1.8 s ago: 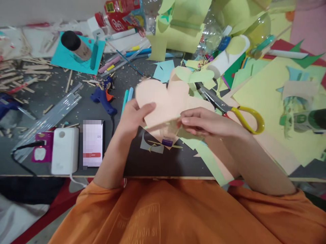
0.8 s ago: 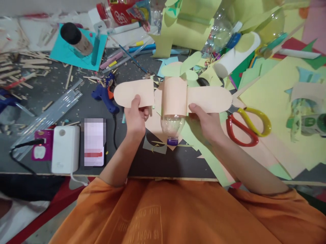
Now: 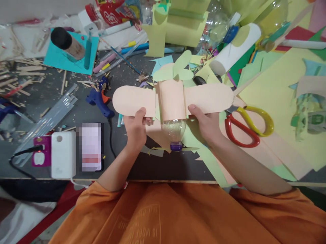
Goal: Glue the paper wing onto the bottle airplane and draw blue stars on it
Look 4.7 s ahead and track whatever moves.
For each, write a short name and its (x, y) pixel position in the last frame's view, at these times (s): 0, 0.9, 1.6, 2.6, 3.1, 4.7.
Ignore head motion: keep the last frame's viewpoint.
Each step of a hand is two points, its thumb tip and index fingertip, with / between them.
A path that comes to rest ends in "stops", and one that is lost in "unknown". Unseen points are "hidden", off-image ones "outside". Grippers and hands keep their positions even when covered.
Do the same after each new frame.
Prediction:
peach paper wing: (134, 101) (136, 102) (139, 103) (140, 103) (140, 103) (142, 106)
left hand: (146, 105)/(143, 110) (148, 108)/(145, 106) (150, 108)/(146, 106) (151, 109)/(145, 105) (152, 110)/(146, 107) (160, 111)/(150, 102)
right hand: (187, 104)/(186, 110) (186, 105)/(185, 107) (185, 105)/(185, 108) (185, 105)/(184, 106) (184, 106)/(183, 108) (181, 109)/(193, 125)

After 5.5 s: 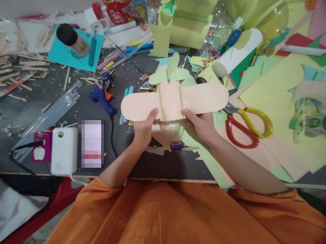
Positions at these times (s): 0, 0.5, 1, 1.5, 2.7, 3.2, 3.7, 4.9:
plastic bottle airplane with peach paper body: (171, 105) (172, 105) (172, 105) (172, 105) (172, 105) (170, 99) (192, 79) hidden
peach paper wing: (141, 106) (143, 105) (143, 105) (144, 105) (142, 105) (140, 99) (165, 92) hidden
left hand: (158, 109)/(151, 107) (160, 109)/(149, 112) (160, 109)/(153, 116) (161, 109)/(155, 116) (158, 108)/(151, 111) (136, 95)/(139, 97) (158, 112)/(159, 101) unknown

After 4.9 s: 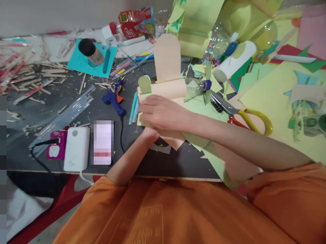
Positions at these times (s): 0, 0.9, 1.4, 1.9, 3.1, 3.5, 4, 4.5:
teal marker: (133, 108) (151, 125) (199, 107) (203, 108) (199, 116) (196, 119) (193, 124) (202, 109)
clear marker cap: (130, 121) (141, 150) (191, 105) (193, 107) (178, 112) (180, 114) (181, 121) (192, 104)
right hand: (141, 117)/(142, 120) (129, 127)/(132, 124) (191, 108)/(189, 108) (192, 110)/(197, 106) (190, 118)/(184, 114) (187, 119)/(182, 107) (184, 125)/(179, 115) (196, 110)/(190, 107)

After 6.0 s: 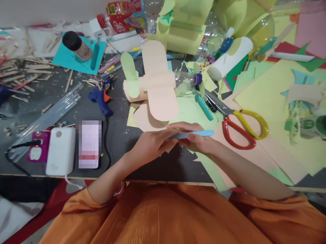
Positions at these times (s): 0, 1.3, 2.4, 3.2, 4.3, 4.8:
plastic bottle airplane with peach paper body: (162, 83) (168, 88) (168, 92) stops
peach paper wing: (163, 104) (167, 117) (166, 117) (165, 116) (166, 118) (166, 118)
light blue marker: (194, 134) (206, 84) (181, 122) (178, 124) (181, 121) (184, 120)
clear bluish marker cap: (174, 137) (120, 118) stops
left hand: (170, 136)/(176, 135) (162, 107)/(165, 107) (165, 129)/(170, 116) stops
right hand: (185, 132)/(166, 129) (190, 96)/(194, 91) (168, 120)/(168, 119) (166, 122)/(165, 121) (169, 119)/(168, 120) (172, 118)/(171, 120)

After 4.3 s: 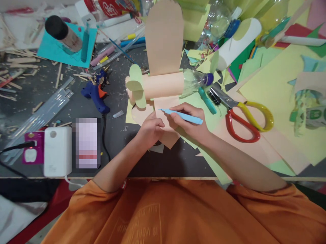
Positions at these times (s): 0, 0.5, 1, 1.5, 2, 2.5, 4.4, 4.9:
light blue marker: (183, 116) (186, 115) (190, 114) (195, 112) (199, 111) (212, 113) (193, 121) (186, 131)
left hand: (166, 127)/(170, 112) (166, 126)/(170, 111) (166, 126)/(172, 109) (167, 125)/(173, 109) (167, 125)/(174, 104) (167, 125)/(172, 103) (164, 119)/(163, 116) (163, 115)/(165, 113)
right hand: (169, 114)/(169, 116) (173, 113)/(172, 115) (177, 111)/(178, 114) (181, 109)/(184, 114) (185, 108)/(188, 112) (194, 105)/(194, 109) (177, 117)/(180, 120) (169, 128)/(171, 131)

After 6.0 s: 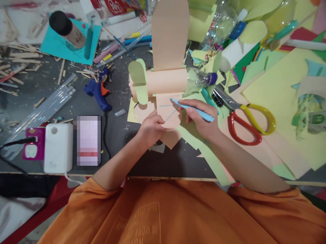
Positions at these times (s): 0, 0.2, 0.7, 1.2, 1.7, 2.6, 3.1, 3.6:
light blue marker: (193, 110) (193, 109) (191, 109) (189, 113) (187, 123) (186, 128) (197, 108) (192, 108)
left hand: (166, 121)/(170, 105) (166, 122)/(170, 103) (165, 122)/(171, 109) (164, 109)/(172, 108) stops
right hand: (186, 108)/(176, 106) (186, 109)/(176, 105) (183, 109)/(174, 105) (181, 112)/(171, 111) (177, 122)/(169, 123) (175, 128)/(168, 131) (189, 107)/(179, 106) (185, 106)/(175, 104)

